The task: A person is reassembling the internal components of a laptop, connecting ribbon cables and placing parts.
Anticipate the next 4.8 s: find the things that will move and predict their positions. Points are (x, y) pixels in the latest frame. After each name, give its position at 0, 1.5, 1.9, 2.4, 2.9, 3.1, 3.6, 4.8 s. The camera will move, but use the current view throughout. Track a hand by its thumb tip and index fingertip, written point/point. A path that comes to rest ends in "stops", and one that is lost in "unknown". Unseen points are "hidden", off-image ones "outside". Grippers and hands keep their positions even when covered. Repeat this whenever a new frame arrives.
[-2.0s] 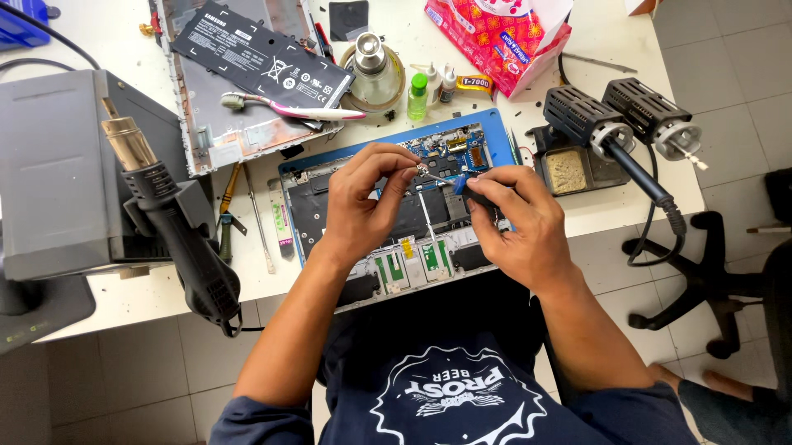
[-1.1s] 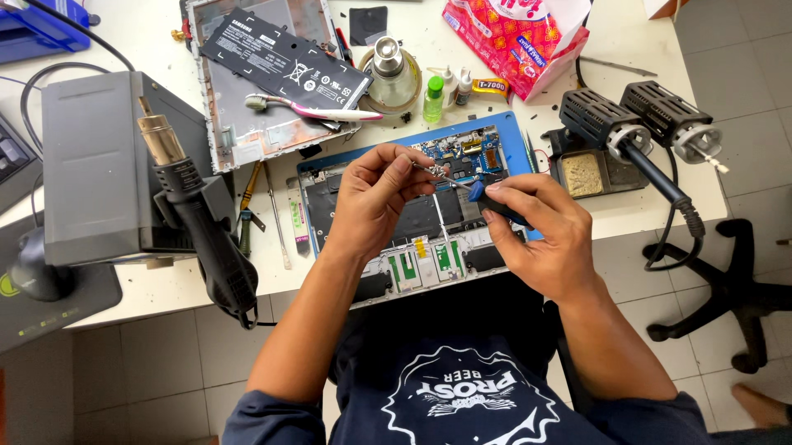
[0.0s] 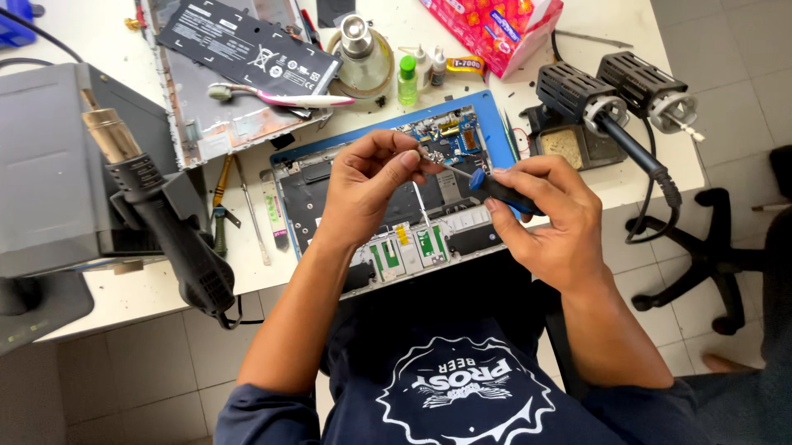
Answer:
blue and black screwdriver: (490, 187) (557, 201) (551, 203) (533, 205) (532, 202) (528, 200) stops
left hand: (412, 155)/(417, 145) (474, 202)/(477, 191) (479, 203)/(482, 191) (511, 216)/(508, 208) (512, 212)/(505, 209) (508, 215)/(508, 214) (510, 212)/(505, 211) (480, 202)/(488, 195)
right hand: (494, 193)/(493, 175) (542, 194)/(564, 181) (537, 195)/(555, 182) (505, 207)/(527, 184) (508, 210)/(521, 179) (524, 204)/(512, 184) (513, 211)/(514, 168) (502, 209)/(508, 166)

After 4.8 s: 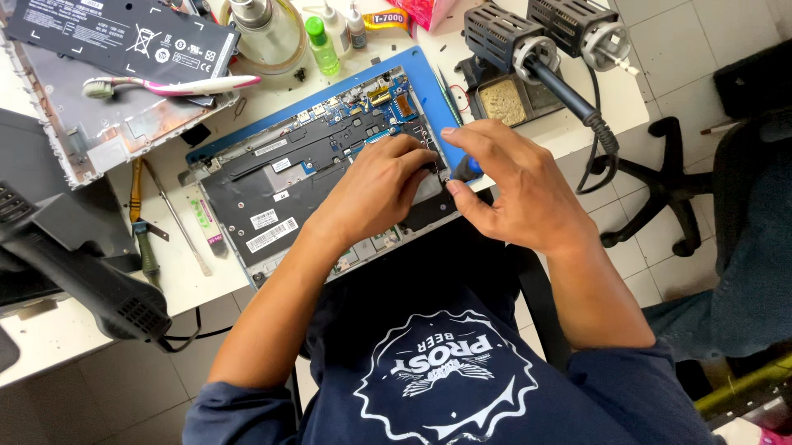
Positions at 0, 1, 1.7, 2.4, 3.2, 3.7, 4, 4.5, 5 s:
blue and black screwdriver: (467, 168) (464, 165) (478, 126) (452, 130) (458, 139) (462, 133) (460, 134) (460, 140) (455, 143)
left hand: (425, 173)/(433, 164) (421, 168)/(429, 154) (366, 139)/(381, 125) (362, 148)/(371, 138) (384, 154)/(380, 135) (380, 152)/(385, 150) (377, 159)/(375, 157) (339, 155)/(342, 148) (337, 159)/(345, 151)
right hand: (445, 179)/(443, 132) (453, 174)/(451, 134) (463, 133)/(504, 64) (445, 140)/(491, 66) (452, 147)/(492, 102) (457, 140)/(500, 100) (455, 143)/(500, 104) (463, 147)/(515, 111) (458, 151)/(510, 115)

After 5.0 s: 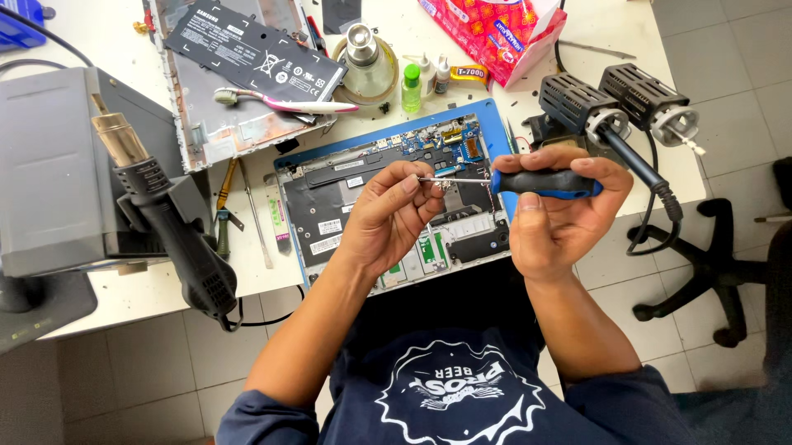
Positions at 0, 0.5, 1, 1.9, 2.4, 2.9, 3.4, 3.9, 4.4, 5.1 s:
blue and black screwdriver: (527, 183) (529, 187) (539, 189) (508, 226) (495, 232) (458, 253) stops
left hand: (411, 181)/(418, 176) (417, 179)/(419, 174) (425, 186)/(434, 179) (442, 221)/(440, 211) (442, 222)/(439, 212) (441, 250)/(453, 237) (462, 256)/(449, 255) (462, 251)/(468, 253) (451, 254)/(456, 255) (460, 256)/(455, 254)
right hand: (529, 190)/(582, 167) (523, 195)/(581, 177) (544, 199)/(605, 169) (492, 232)/(509, 197) (482, 237)/(491, 204) (452, 258)/(443, 240) (456, 269)/(449, 241) (468, 265)/(454, 253) (451, 271)/(443, 233) (460, 264)/(444, 255)

